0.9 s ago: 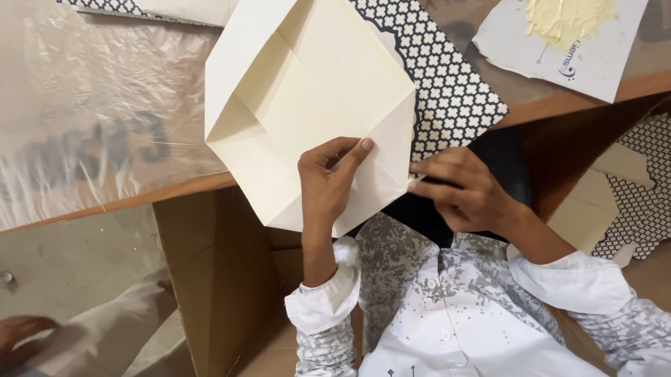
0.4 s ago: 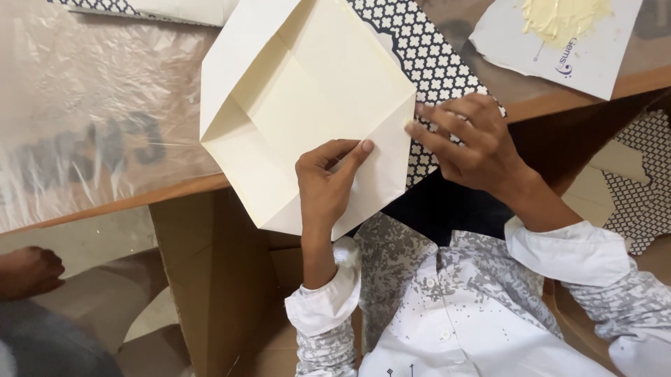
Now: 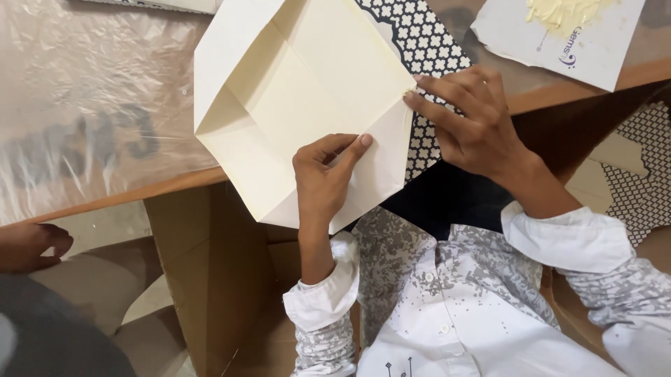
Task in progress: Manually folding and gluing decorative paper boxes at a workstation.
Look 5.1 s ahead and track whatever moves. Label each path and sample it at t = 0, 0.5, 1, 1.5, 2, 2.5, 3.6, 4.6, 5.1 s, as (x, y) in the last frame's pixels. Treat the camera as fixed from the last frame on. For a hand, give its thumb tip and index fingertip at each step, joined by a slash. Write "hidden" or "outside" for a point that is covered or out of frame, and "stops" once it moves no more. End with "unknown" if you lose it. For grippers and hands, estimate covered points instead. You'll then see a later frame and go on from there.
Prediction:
cream paper box with black-and-white patterned outside: (312, 103) (317, 90) (329, 76) (334, 76) (351, 94) (369, 64) (376, 53) (376, 49) (380, 49)
left hand: (365, 138)/(363, 141) (363, 128)/(360, 129) (392, 121)/(368, 103) (395, 151)/(389, 160) (425, 158)/(424, 158) (446, 112)/(453, 107) (449, 90)/(460, 81) (453, 92)/(460, 89) (456, 91)/(466, 88)
right hand: (443, 114)/(411, 98) (451, 177)/(435, 171) (557, 71)/(582, 36) (546, 65)/(559, 42) (568, 73)/(570, 54) (508, 146)/(526, 117) (469, 181)/(460, 174) (516, 129)/(517, 103) (485, 173)/(473, 165)

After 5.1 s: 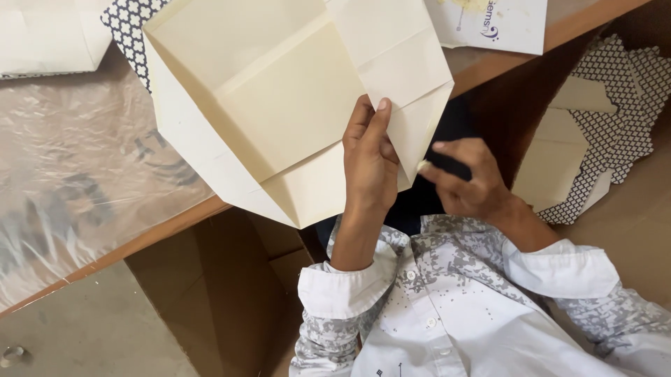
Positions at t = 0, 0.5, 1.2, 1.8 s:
cream paper box with black-and-white patterned outside: (297, 82) (294, 83) (299, 102) (317, 102)
left hand: (381, 102)/(391, 96) (379, 100)/(388, 91) (300, 166)/(287, 149) (228, 177)/(224, 161)
right hand: (441, 167)/(422, 165) (430, 187)/(411, 185) (470, 131)/(483, 102) (453, 127)/(506, 76)

